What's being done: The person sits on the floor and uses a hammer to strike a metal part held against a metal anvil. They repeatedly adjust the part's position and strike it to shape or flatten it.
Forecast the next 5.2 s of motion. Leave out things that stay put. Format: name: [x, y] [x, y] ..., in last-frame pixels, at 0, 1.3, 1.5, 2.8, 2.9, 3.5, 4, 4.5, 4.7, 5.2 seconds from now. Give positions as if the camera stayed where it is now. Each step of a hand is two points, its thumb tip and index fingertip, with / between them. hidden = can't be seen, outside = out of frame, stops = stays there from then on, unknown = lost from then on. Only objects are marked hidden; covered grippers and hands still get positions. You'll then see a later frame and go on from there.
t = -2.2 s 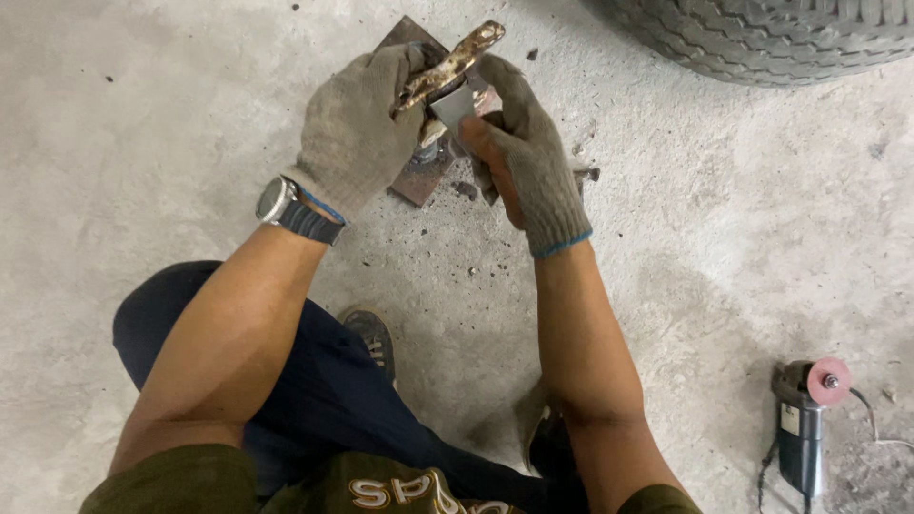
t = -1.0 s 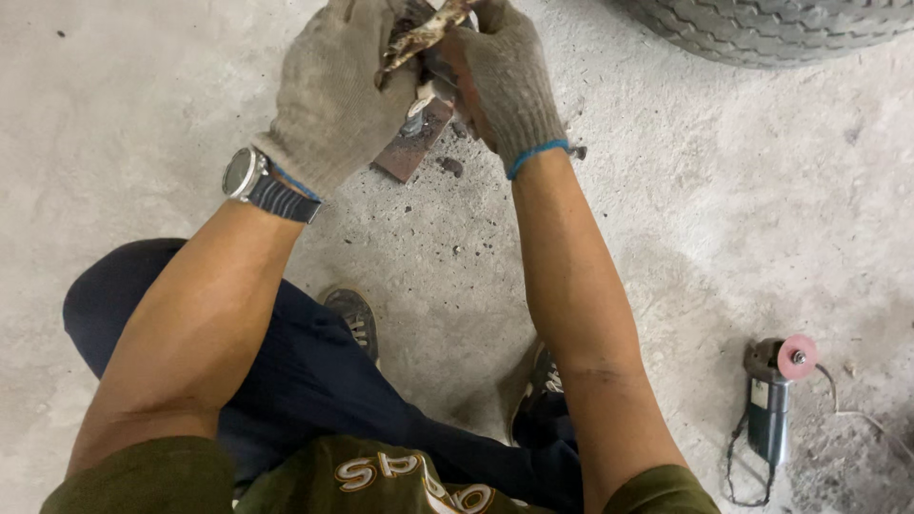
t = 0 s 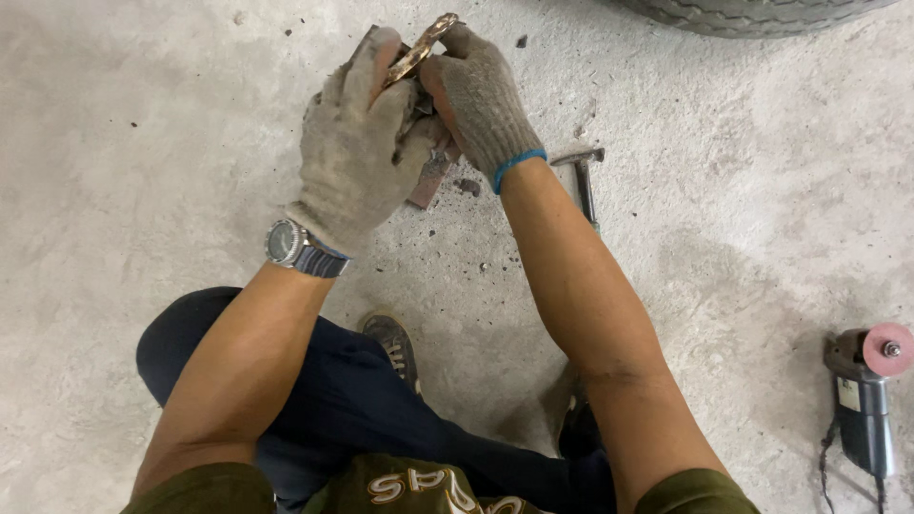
rusty white hinge: [420, 79] [442, 84] [438, 86] [411, 92] [406, 100] [434, 90] [440, 88] [442, 84] [440, 84] [443, 77]
small gray metal plate: hidden [425, 87] [423, 89] [386, 76] [398, 74] [422, 76] [432, 85] [436, 78] [432, 77] [430, 72]
left hand: [424, 132]/[405, 87] [409, 106]/[411, 77] [412, 105]/[414, 78] [374, 93]/[372, 82] [383, 91]/[384, 84] [408, 114]/[412, 104] [410, 115]/[415, 81] [418, 110]/[424, 90] [417, 107]/[423, 83] [421, 94]/[404, 70]
right hand: [423, 58]/[424, 36] [476, 98]/[487, 41] [466, 68]/[460, 8] [451, 96]/[446, 66] [439, 100]/[439, 81] [471, 84]/[473, 67] [478, 74]/[479, 60] [474, 69]/[476, 49] [473, 72]/[473, 52] [472, 72]/[471, 44]

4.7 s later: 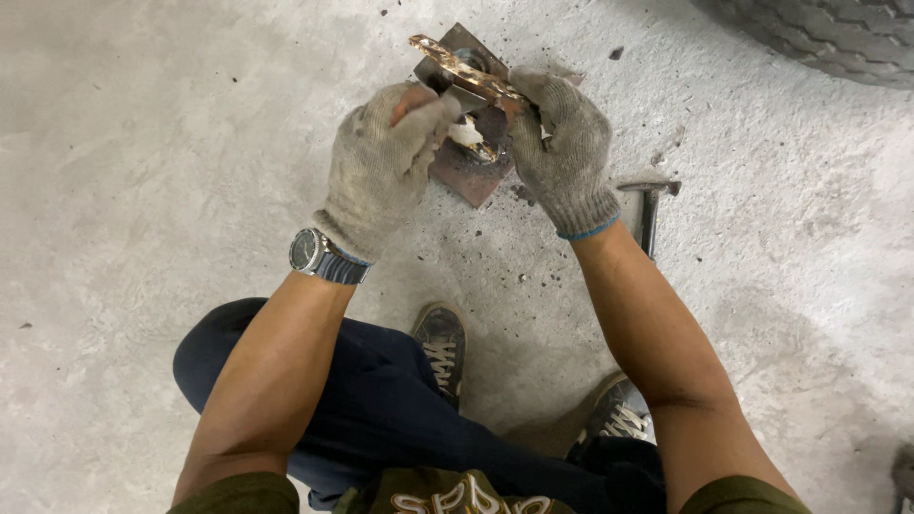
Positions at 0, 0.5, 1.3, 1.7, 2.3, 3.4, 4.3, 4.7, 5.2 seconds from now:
rusty white hinge: [473, 104] [476, 99] [498, 110] [507, 116] [478, 124] [462, 120] [482, 119] [479, 116] [464, 119]
small gray metal plate: [461, 101] [462, 93] hidden hidden [454, 119] hidden [470, 101] [463, 101] [436, 115]
left hand: [440, 129]/[450, 106] [448, 115]/[435, 88] [458, 102]/[457, 75] [469, 114]/[465, 92] [441, 137]/[444, 90] [441, 118]/[434, 85] [439, 94]/[433, 100] [436, 95]/[424, 96] [409, 132]/[408, 104]
right hand: [511, 98]/[515, 77] [508, 99]/[513, 70] [538, 109]/[547, 76] [550, 116]/[563, 73] [514, 124]/[523, 92] [504, 117]/[500, 92] [521, 107]/[517, 76] [515, 89]/[513, 71] [505, 94]/[507, 78]

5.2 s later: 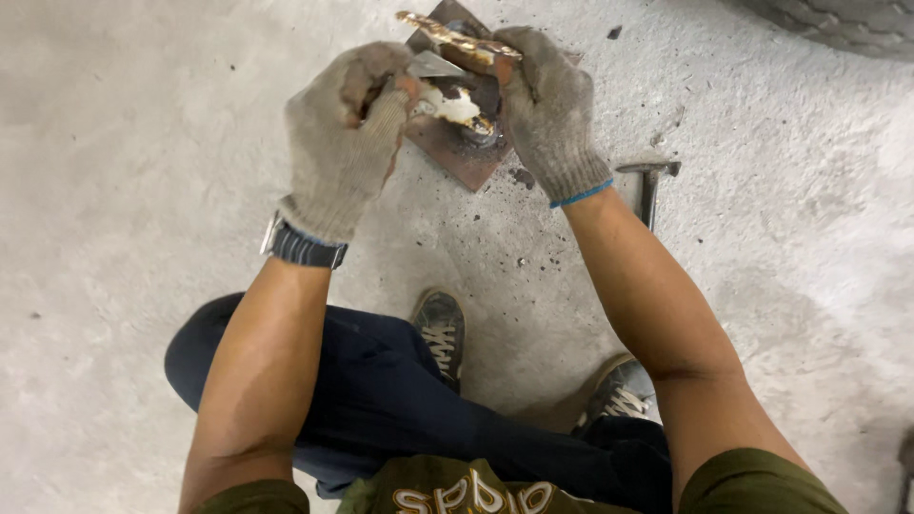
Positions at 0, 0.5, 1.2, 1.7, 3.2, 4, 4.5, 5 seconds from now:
rusty white hinge: [460, 79] [462, 75] [466, 71] [464, 67] [483, 72] [471, 84] [471, 93] [462, 90]
small gray metal plate: [433, 66] [449, 63] [455, 68] [451, 70] [475, 55] [466, 59] [465, 67] [456, 64]
left hand: [406, 84]/[405, 55] [432, 82]/[424, 64] [442, 96]/[428, 68] [438, 100]/[421, 76] [448, 50]/[445, 10] [435, 51]/[441, 19] [445, 47]/[453, 16] [432, 57]/outside
right hand: [500, 50]/[501, 36] [494, 52]/[496, 31] [504, 63]/[515, 25] [514, 59]/[526, 20] [519, 70]/[526, 38] [526, 60]/[520, 47] [515, 52]/[511, 42] [509, 54]/[505, 38]

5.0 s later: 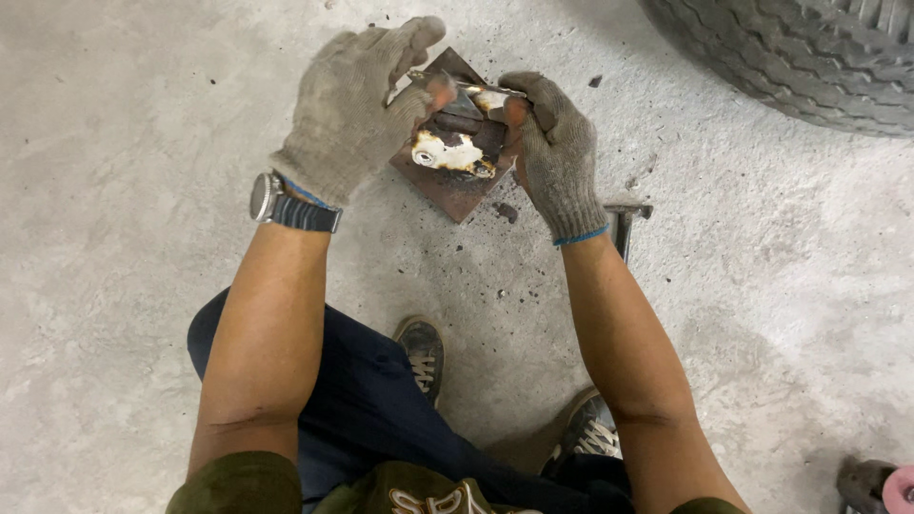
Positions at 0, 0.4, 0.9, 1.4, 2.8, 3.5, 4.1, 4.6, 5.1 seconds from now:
small gray metal plate: [460, 104] [460, 104] [460, 104] hidden [447, 90] [458, 94] [457, 94] [458, 93] [451, 88]
left hand: [437, 95]/[434, 29] [439, 99]/[447, 50] [452, 88]/[449, 67] [446, 89]/[448, 41] [415, 46]/[414, 9] [441, 74]/[444, 42] [434, 63]/[441, 39] [434, 69]/[437, 40] [437, 63]/[439, 31]
right hand: [509, 98]/[505, 81] [512, 94]/[514, 75] [519, 118]/[517, 101] [507, 128]/[504, 109] [487, 146]/[508, 112] [496, 140]/[513, 109] [484, 142]/[497, 116] [487, 140]/[499, 115] [478, 138]/[488, 115]

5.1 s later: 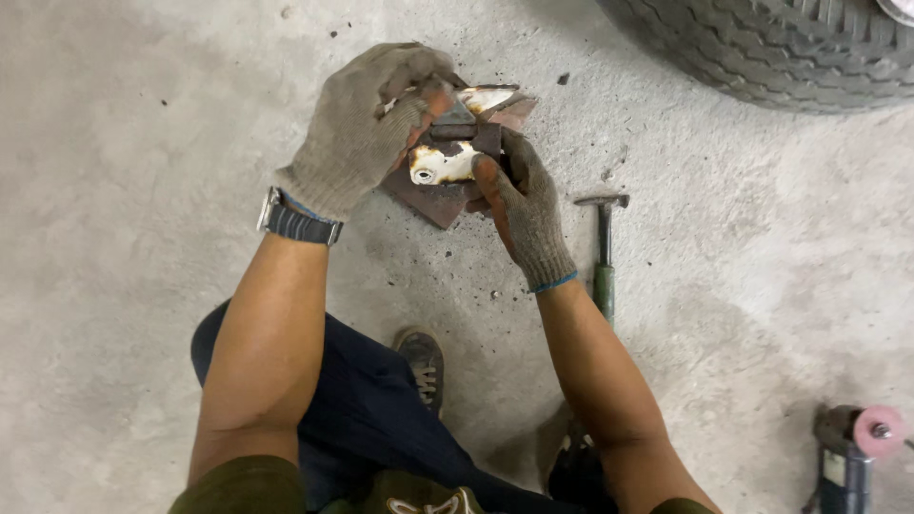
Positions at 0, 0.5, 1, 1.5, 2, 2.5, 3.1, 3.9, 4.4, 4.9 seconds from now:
rusty white hinge: [453, 134] [444, 130] [459, 154] [459, 154] [459, 154] [459, 154] [459, 154] [459, 154] [435, 168] [432, 170]
small gray metal plate: [454, 113] [444, 105] [455, 136] [455, 136] [455, 136] [455, 136] [455, 136] [455, 136] [441, 142] [427, 148]
left hand: [444, 93]/[444, 61] [426, 77]/[423, 49] [408, 115]/[387, 33] [209, 33]/[226, 1] outside outside [371, 51]/[366, 27] [346, 90]/[346, 67] [395, 110]/[391, 69] [414, 121]/[408, 95]
right hand: [482, 159]/[487, 134] [488, 153]/[493, 128] [530, 146]/[529, 124] [477, 346]/[474, 312] [509, 362]/[505, 325] [532, 388]/[534, 352] [570, 374]/[561, 334] [580, 302]/[590, 268] [457, 212]/[472, 197] [448, 205]/[464, 189]

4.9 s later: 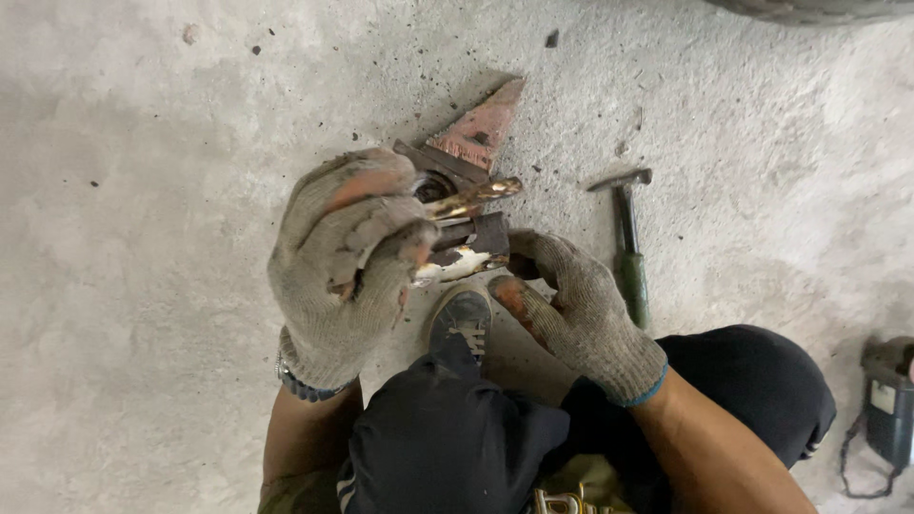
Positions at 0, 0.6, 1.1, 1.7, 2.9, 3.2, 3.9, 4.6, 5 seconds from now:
rusty white hinge: [461, 233] [436, 232] [465, 226] [468, 224] [604, 188] stops
small gray metal plate: [451, 221] [426, 217] [440, 240] [451, 237] [487, 232] [473, 234] [517, 231] [511, 190] [489, 157]
green-handled hammer: [628, 250] [628, 250] [628, 250] [628, 250] [628, 250] [628, 250] [628, 250] [667, 228] [644, 302]
left hand: [436, 235]/[418, 206] [403, 228]/[395, 202] [467, 298]/[446, 272] [456, 293]/[436, 257] [519, 248]/[497, 224] [496, 252]/[474, 230] [580, 217]/[518, 201] [548, 205]/[499, 175] [531, 162]/[485, 148]
right hand: [494, 287]/[505, 238] [490, 287]/[497, 244] [494, 259]/[503, 253] [498, 261]/[498, 261] [578, 242]/[549, 230] [523, 249]/[493, 249] [552, 301]/[531, 303] [654, 243]/[679, 237] [622, 318]/[617, 297]

